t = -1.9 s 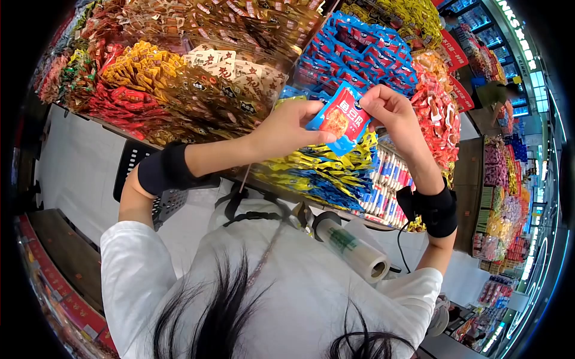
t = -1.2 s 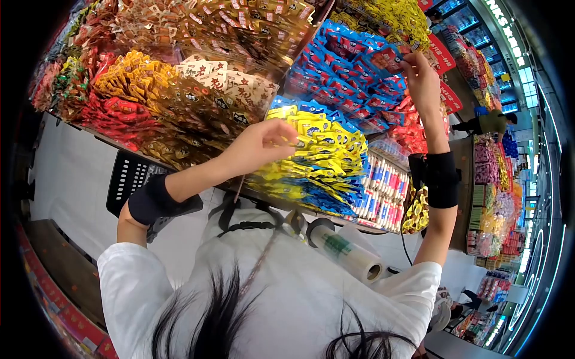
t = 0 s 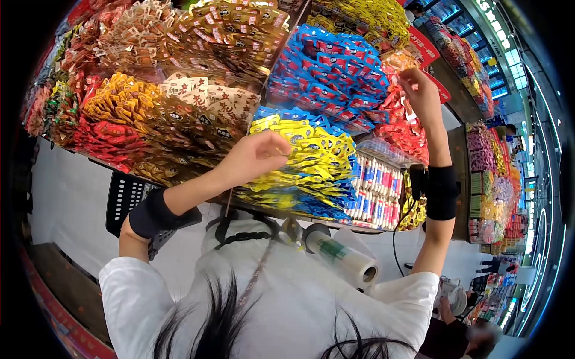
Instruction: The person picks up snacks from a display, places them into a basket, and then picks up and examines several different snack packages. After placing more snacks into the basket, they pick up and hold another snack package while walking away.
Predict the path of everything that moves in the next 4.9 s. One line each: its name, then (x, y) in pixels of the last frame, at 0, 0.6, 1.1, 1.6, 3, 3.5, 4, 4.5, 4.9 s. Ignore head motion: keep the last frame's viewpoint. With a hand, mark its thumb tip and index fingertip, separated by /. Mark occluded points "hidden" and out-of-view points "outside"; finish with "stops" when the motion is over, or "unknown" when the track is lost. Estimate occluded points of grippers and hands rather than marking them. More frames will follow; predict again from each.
blue and red snack packet: hidden (384, 94) (333, 143) (328, 152) (365, 112) (364, 115) hidden hidden hidden
left hand: (285, 162)/(287, 151) (299, 155)/(300, 145) (322, 155)/(319, 142) (314, 165)/(313, 152) (287, 167)/(290, 157) (280, 170)/(282, 159) (235, 165)/(239, 153) (201, 171)/(205, 160) (170, 183)/(175, 170)
right hand: (398, 81)/(401, 77) (402, 100)/(405, 97) (357, 125)/(355, 125) (350, 136)/(349, 135) (374, 111)/(374, 108) (372, 114)/(373, 110) (383, 107)/(386, 101) (305, 127)/(303, 120) (289, 136)/(290, 132)

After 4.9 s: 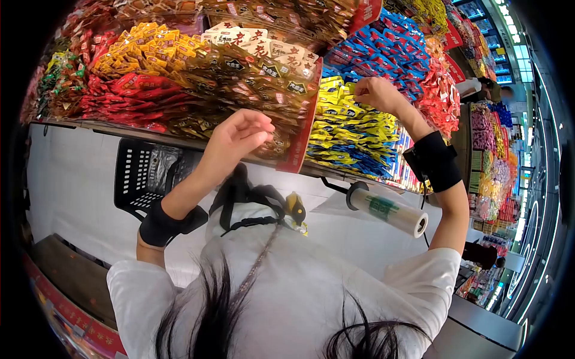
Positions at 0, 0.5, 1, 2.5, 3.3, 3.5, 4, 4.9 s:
black plastic shopping basket: (155, 178) (155, 178) (155, 178) (155, 178) (156, 186) (163, 187) (188, 189) (208, 189)
left hand: (264, 135)/(267, 121) (224, 168)/(227, 153) (207, 243)/(206, 226) (105, 260)/(106, 251) (101, 263)/(102, 256) (103, 263)/(104, 256) (106, 263)/(107, 256) (112, 261)/(113, 254)
right hand: (359, 98)/(359, 94) (382, 85)/(383, 75) (521, 190)/(524, 178) (170, 204)/(183, 192) (183, 201)/(184, 203) (195, 205)/(197, 207) (239, 211)/(240, 212) (267, 213)/(267, 214)

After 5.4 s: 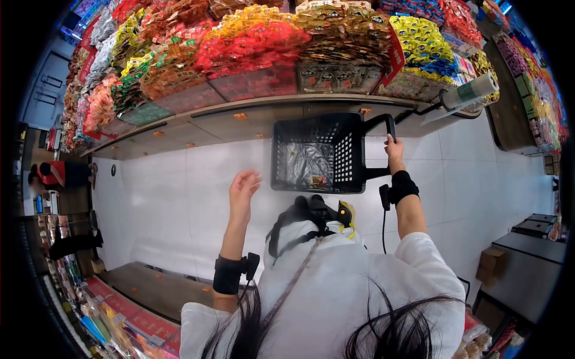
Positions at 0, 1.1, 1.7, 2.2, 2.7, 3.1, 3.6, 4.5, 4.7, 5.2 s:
yellow-wrapped egg snack: hidden hidden (291, 152) (291, 152) (291, 152) (291, 152) (292, 151) (296, 148) (287, 141) (256, 145)
left hand: (251, 176)/(254, 171) (263, 178)/(265, 174) (238, 169)/(240, 167) (239, 159)/(242, 158) (250, 156)/(251, 156) (253, 161)/(254, 161) (257, 163)/(258, 164) (242, 154)/(244, 155) (239, 150)/(239, 148) (241, 144)/(244, 130)
right hand: (388, 133)/(387, 139) (385, 135)/(385, 138) (331, 147)/(331, 144) (306, 155)/(306, 152) (305, 153)/(302, 149) (294, 153)/(294, 152) (290, 153)/(291, 149) (295, 147)/(299, 146) (286, 139)/(288, 140) (263, 140)/(255, 140)

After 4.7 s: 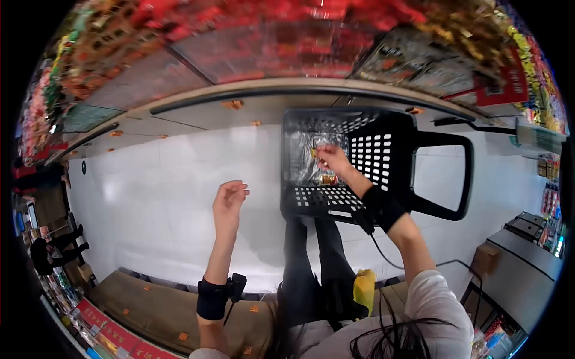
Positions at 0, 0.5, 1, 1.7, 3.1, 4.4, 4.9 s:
yellow-wrapped egg snack: (314, 153) (375, 330) outside (484, 357) (543, 232) (549, 145) (546, 118)
left hand: (241, 190)/(241, 183) (328, 350)/(343, 320) outside outside (548, 231)/(547, 229) (553, 148)/(552, 143) (552, 122)/(550, 117)
right hand: (315, 151)/(316, 151) (407, 340)/(372, 328) outside outside (544, 240)/(543, 239) (554, 151)/(553, 150) (554, 130)/(552, 130)

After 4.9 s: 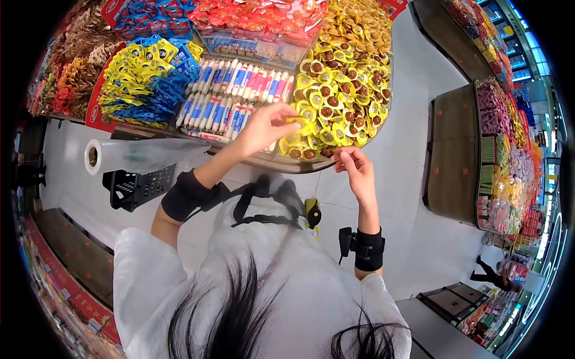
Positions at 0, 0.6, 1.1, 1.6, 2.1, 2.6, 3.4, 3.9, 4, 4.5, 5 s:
yellow-wrapped egg snack: (301, 124) (317, 66) stops
left hand: (297, 127)/(296, 118) (314, 77)/(318, 70) (312, 89)/(320, 79) (318, 85)/(321, 70) (335, 105)/(340, 86) (327, 115)/(329, 97) (330, 127)/(330, 110) (320, 123)/(321, 108) (321, 120)/(322, 106) (356, 95)/(353, 83) (364, 50)/(362, 43)
right hand: (344, 152)/(337, 153) (369, 132)/(362, 133) (375, 131)/(368, 132) stops

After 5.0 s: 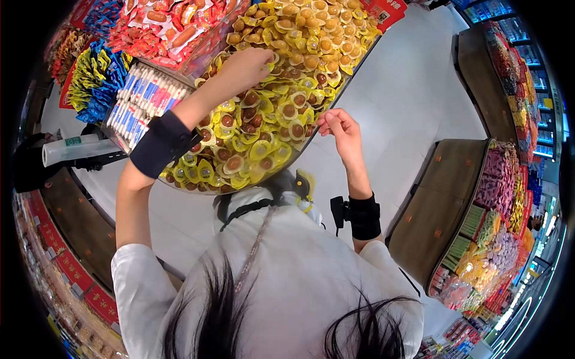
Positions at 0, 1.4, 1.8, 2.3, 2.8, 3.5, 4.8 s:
yellow-wrapped egg snack: hidden hidden hidden hidden (319, 78) (309, 105) (306, 82)
left hand: (267, 69)/(269, 58) (283, 49)/(282, 45) (290, 58)/(290, 56) (278, 53)/(282, 51) (265, 81)/(267, 73) (296, 108)/(303, 103) (260, 117)/(263, 112)
right hand: (329, 115)/(322, 116) (338, 91)/(330, 95) (335, 94)/(330, 95) (314, 81)/(314, 74) (322, 81)/(325, 79) (322, 116)/(320, 113) (310, 85)/(309, 83)

